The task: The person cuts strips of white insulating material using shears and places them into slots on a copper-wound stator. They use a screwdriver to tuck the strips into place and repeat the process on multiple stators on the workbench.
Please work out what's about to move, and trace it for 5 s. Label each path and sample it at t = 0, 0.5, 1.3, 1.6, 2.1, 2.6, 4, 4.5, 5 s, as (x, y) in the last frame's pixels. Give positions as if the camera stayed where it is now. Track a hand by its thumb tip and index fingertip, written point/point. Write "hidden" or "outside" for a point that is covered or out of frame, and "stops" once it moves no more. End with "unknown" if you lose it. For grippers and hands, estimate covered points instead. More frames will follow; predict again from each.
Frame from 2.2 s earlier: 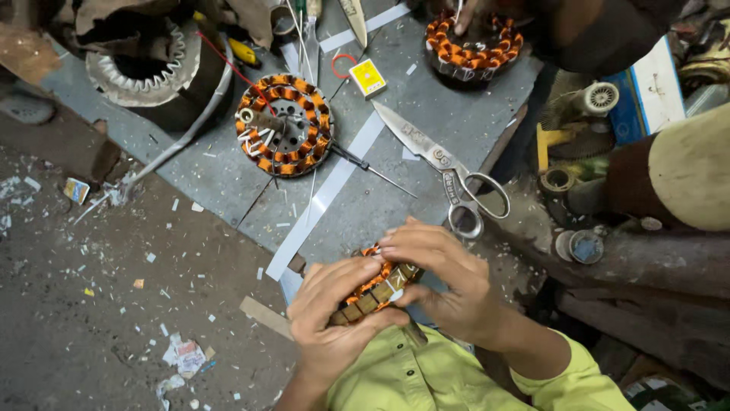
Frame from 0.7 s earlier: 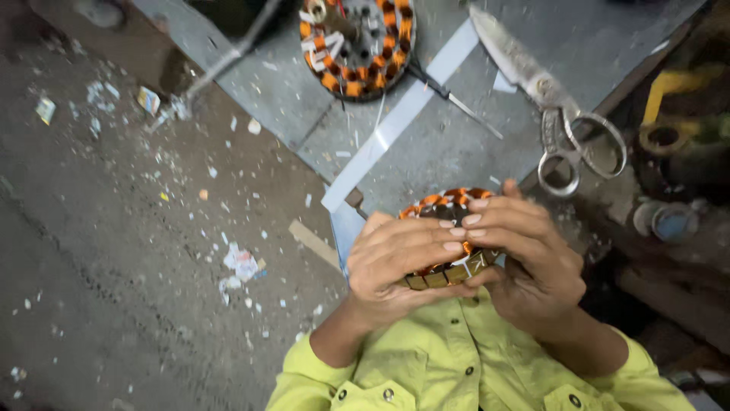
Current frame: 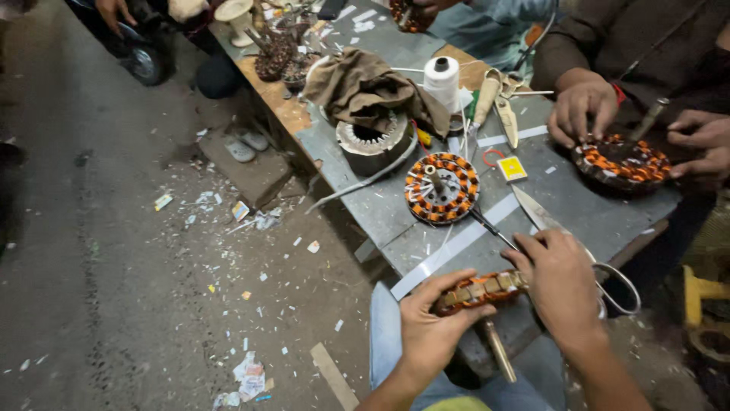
copper-wound stator with shaft: (479, 292) (492, 310) (501, 303) (500, 301) (501, 302) (500, 307) (480, 250) stops
black-handled screwdriver: (493, 229) (552, 253) (604, 282) (593, 288) (620, 299) (629, 292) hidden (540, 214) (540, 214)
large steel shears: (559, 237) (559, 237) (559, 237) (559, 237) (559, 237) (559, 237) (550, 265) (578, 278) (512, 309)
left hand: (487, 312)/(470, 276) (500, 334)/(487, 278) (518, 327)/(505, 275) (517, 314)/(510, 271) (522, 304)/(514, 274) (523, 314)/(514, 282) unknown
right hand: (511, 255)/(519, 237) (552, 271)/(565, 260) (567, 293)/(598, 279) (547, 291)/(581, 286) (579, 297)/(615, 292) (588, 293)/(616, 289) (553, 240)/(561, 236) (562, 309)/(572, 300) unknown

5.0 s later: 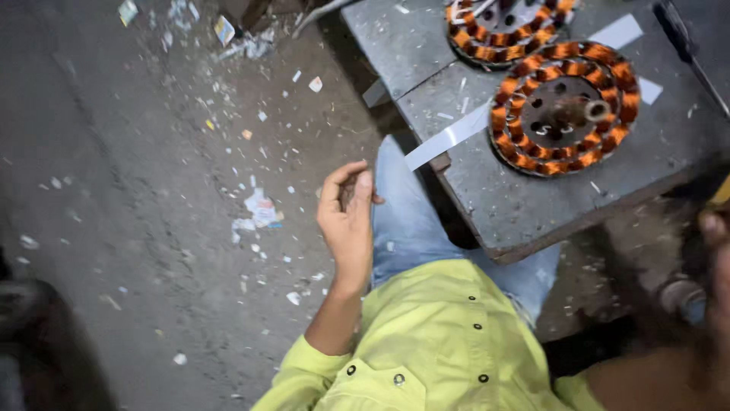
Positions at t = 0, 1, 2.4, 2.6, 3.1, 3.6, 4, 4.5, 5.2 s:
large steel shears: (564, 177) (438, 221) (409, 180) (403, 179) (399, 184) (396, 187) (405, 187) (441, 247) (681, 122)
long white insulation strip: (485, 118) (466, 102) (412, 114) (405, 115) (422, 116) (436, 115) (442, 112) (470, 119) (470, 119)
small white insulation piece: hidden hidden hidden (345, 148) (349, 155) (351, 157) (349, 159) (341, 177) (415, 174)
left hand: (365, 183)/(362, 172) (367, 152)/(371, 134) (353, 149)/(350, 128) (341, 151)/(330, 127) (351, 158)/(347, 138) (355, 162)/(347, 138) (353, 165)/(345, 140) (345, 179)/(345, 154) (407, 176)/(409, 161)

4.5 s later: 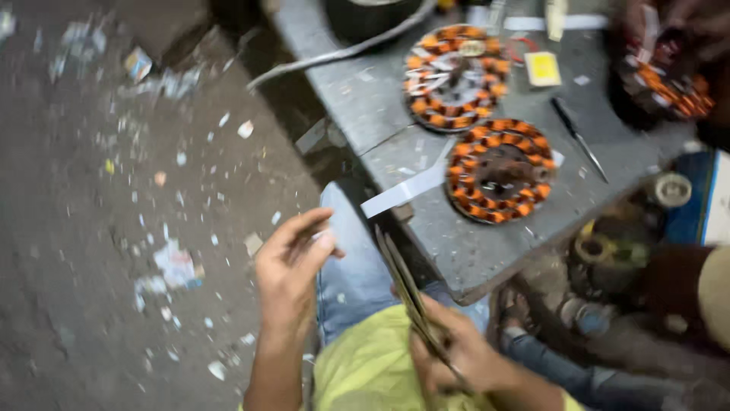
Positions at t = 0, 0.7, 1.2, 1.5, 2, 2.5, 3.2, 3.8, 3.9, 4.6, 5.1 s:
copper-wound stator with shaft: (500, 171) (500, 171) (500, 171) (500, 171) (500, 171) (502, 172) (501, 204) (487, 240) (485, 246) (487, 258) (490, 261)
large steel shears: (415, 301) (580, 189) (575, 158) stops
small white insulation piece: (325, 239) (393, 232) (432, 240) (467, 256) (486, 227) (511, 189) (507, 278) (596, 331) (585, 311) (554, 284) (565, 286)
left hand: (330, 241)/(328, 214) (386, 235)/(386, 220) (425, 244)/(424, 227) (460, 259)/(458, 239) (452, 239)/(452, 221) (453, 246)/(455, 229) (512, 222)/(508, 172) (529, 274)/(544, 224) (527, 282)/(542, 232) (521, 294)/(526, 241) (523, 298)/(529, 248)
right hand: (414, 362)/(404, 288) (584, 238)/(624, 181) (612, 211)/(628, 172) (522, 281)/(534, 248) (533, 205)/(546, 190) (534, 199)/(525, 182) (514, 281)/(519, 284) (581, 315)/(605, 325) (574, 297)/(603, 307) (547, 303)/(556, 293) (564, 296)/(576, 290)

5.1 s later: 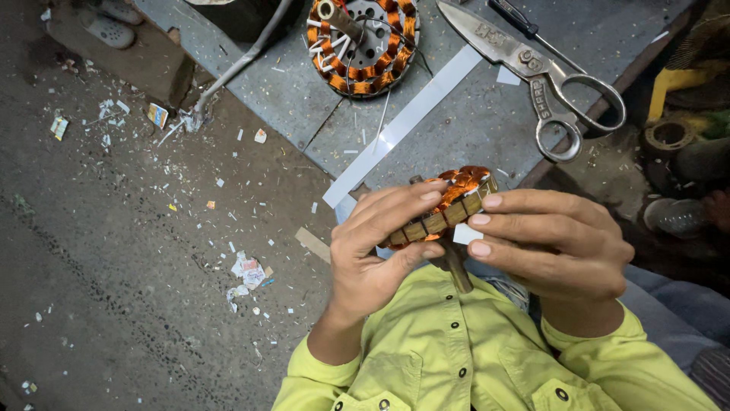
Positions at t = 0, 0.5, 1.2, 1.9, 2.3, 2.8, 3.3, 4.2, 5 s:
copper-wound stator with shaft: (443, 210) (436, 204) (439, 199) (437, 197) (430, 190) (438, 183) (438, 190) (448, 202) (423, 187)
small white insulation piece: (467, 234) (458, 221) (461, 213) (455, 210) (454, 194) (457, 182) (464, 198) (470, 213) hidden
left hand: (445, 253)/(431, 198) (442, 238)/(433, 194) (445, 229)/(433, 190) (440, 230)/(427, 181) (441, 216)/(426, 168) (441, 213)/(427, 165) (449, 220)/(435, 172) (456, 232)/(444, 182) (436, 209)/(414, 163)
right hand: (470, 245)/(476, 237) (470, 242)/(454, 227) (474, 230)/(456, 219) (463, 229)/(451, 211) (469, 219)/(455, 194) (473, 203)/(457, 180) (481, 221)/(465, 202) (487, 234)/(469, 213) (526, 330)/(551, 314)

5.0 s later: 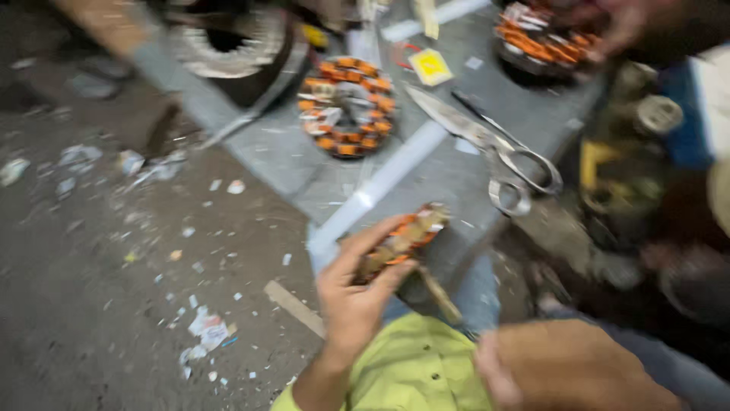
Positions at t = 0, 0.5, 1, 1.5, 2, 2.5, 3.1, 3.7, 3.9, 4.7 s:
copper-wound stator with shaft: (399, 244) (405, 233) (425, 264) (426, 261) (430, 255) (430, 254) (433, 252) (431, 251) (430, 249) (433, 242)
black-handled screwdriver: (488, 120) (488, 120) (488, 120) (492, 121) (602, 131) (584, 239) (528, 265) (539, 282) (540, 249) (555, 256)
left hand: (412, 265)/(393, 224) (410, 307)/(367, 259) (418, 291)/(405, 248) (436, 292)/(418, 240) (449, 282)/(426, 230) (453, 282)/(412, 250) (457, 276)/(419, 248) (456, 268)/(418, 242) (461, 275)/(425, 226) (459, 254)/(445, 221)
right hand: (499, 376)/(518, 358) (408, 273)/(421, 239) (506, 175)/(496, 162) (505, 132)/(511, 125) (566, 158)/(627, 115) (539, 249)/(585, 217) (482, 258)/(511, 237) (513, 274)/(533, 248) (494, 242)/(547, 225) (530, 248)/(605, 226)

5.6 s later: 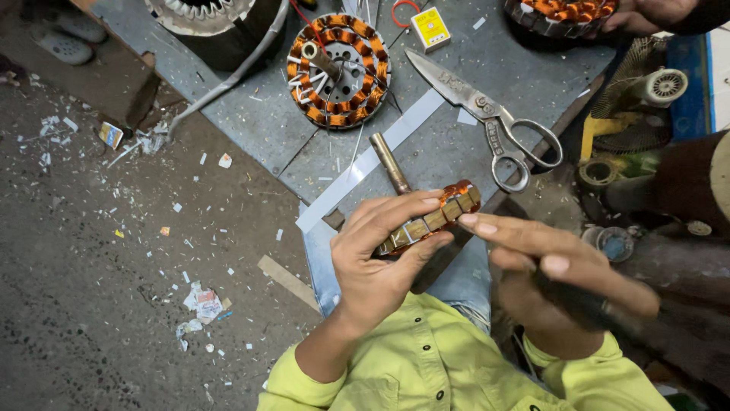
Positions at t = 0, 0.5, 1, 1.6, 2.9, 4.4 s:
copper-wound stator with shaft: (427, 221) (421, 220) (412, 220) (436, 229) (433, 220) (437, 221)
black-handled screwdriver: (547, 280) (624, 189) (505, 75) stops
small white insulation piece: hidden hidden hidden (594, 281) (458, 232) (460, 235)
left hand: (448, 237)/(430, 201) (441, 236)/(422, 200) (427, 237)/(409, 202) (443, 248)/(424, 213) (449, 246)/(433, 205) (452, 255)/(436, 206)
right hand: (497, 264)/(548, 249) (561, 155)/(610, 134) (530, 136)/(550, 93) (618, 276)/(632, 269) (472, 252)/(459, 235) (475, 251)/(456, 236)

